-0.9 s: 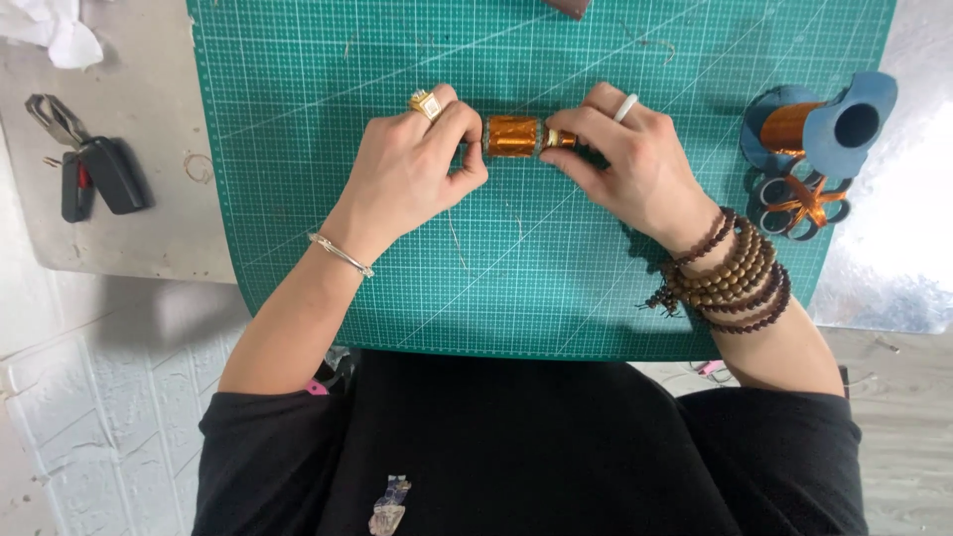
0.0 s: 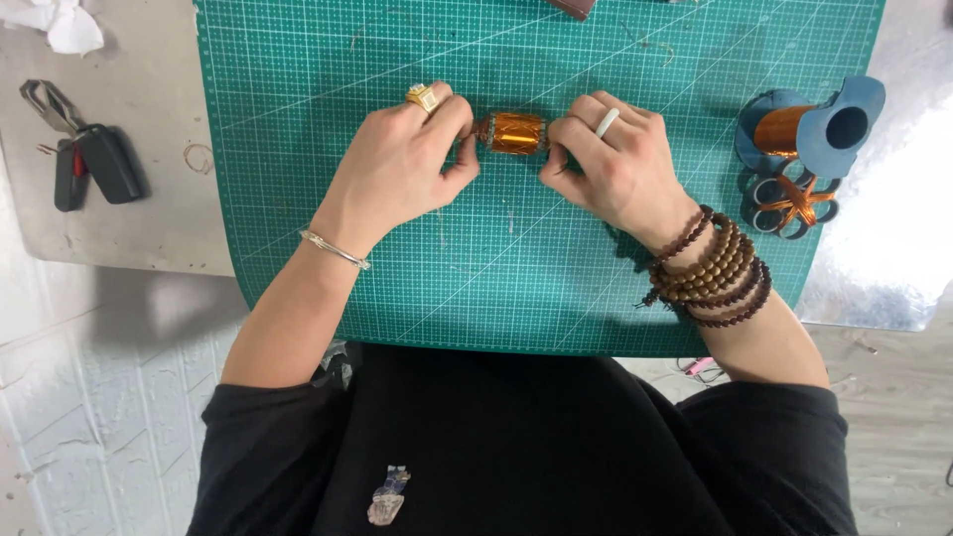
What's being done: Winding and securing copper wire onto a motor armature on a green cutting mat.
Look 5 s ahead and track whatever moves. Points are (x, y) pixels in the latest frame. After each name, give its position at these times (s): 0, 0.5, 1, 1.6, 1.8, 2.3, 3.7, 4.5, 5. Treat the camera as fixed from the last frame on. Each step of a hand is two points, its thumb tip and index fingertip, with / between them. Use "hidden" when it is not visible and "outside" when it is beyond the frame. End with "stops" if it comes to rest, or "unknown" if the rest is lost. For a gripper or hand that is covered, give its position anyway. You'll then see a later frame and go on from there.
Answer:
copper-wound motor armature: (517, 132) (522, 127) (523, 125) (527, 122) (534, 120) (539, 111) (566, 125) (566, 136) (539, 126)
left hand: (468, 129)/(454, 134) (465, 114)/(456, 120) (484, 128)/(478, 134) (467, 145)/(466, 148) (465, 130)/(463, 135) (446, 113)/(463, 126) (429, 93)/(430, 49) (424, 114)/(436, 62) (415, 96)/(410, 56)
right hand: (559, 133)/(560, 141) (597, 128)/(598, 132) (561, 127)/(566, 129) (598, 123)/(603, 124) (612, 123)/(620, 123) (563, 125)/(574, 96) (619, 130)/(628, 131) (624, 120)/(629, 135) (625, 119)/(632, 122)

